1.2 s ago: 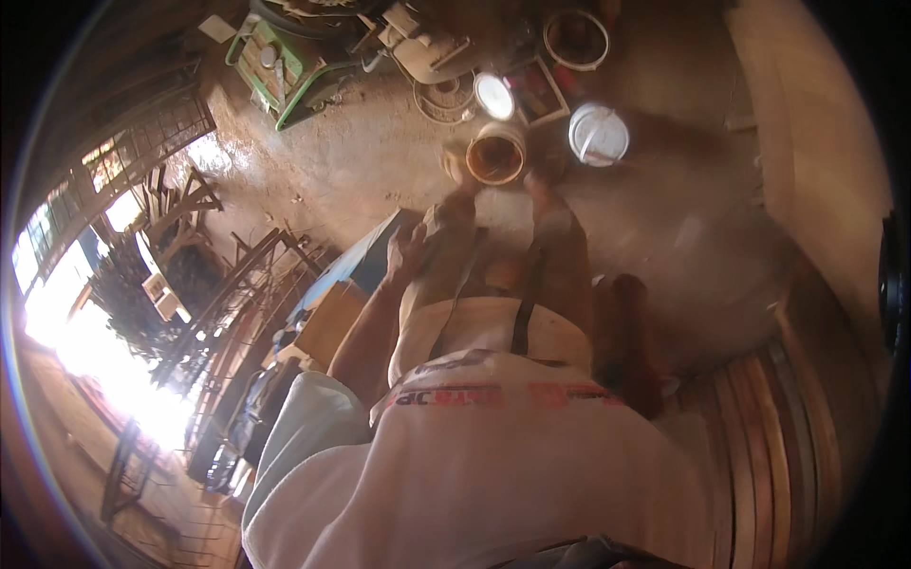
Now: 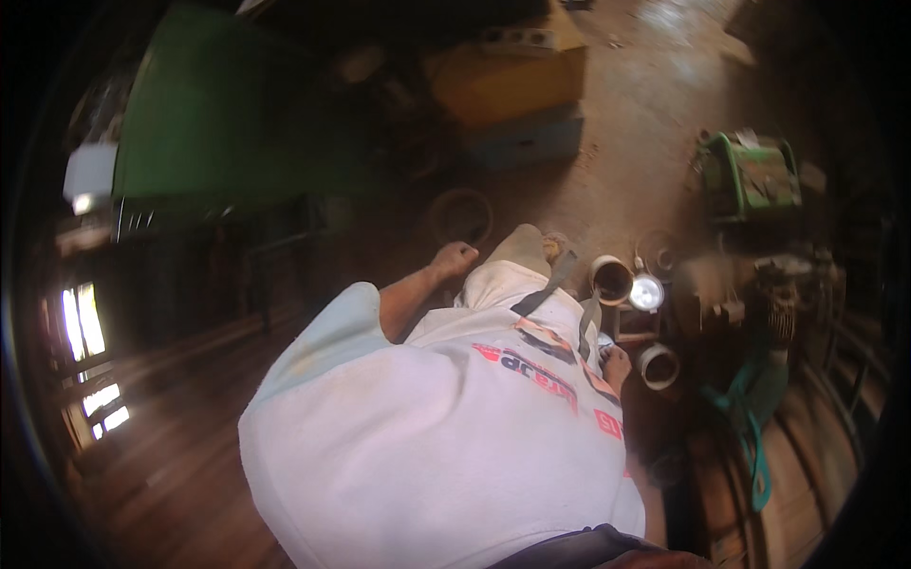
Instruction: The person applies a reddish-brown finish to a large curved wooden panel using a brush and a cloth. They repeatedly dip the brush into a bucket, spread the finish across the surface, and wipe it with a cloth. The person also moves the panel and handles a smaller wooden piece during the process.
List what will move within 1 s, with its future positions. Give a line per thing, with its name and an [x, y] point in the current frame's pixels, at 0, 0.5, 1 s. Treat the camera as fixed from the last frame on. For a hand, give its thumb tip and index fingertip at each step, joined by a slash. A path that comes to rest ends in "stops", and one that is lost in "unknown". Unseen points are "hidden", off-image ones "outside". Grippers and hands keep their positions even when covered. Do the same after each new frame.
left hand: [478, 253]/[473, 255] [457, 316]/[454, 317] [357, 263]/[360, 260]
right hand: [615, 345]/[609, 346] [625, 342]/[629, 339] [613, 315]/[609, 315]

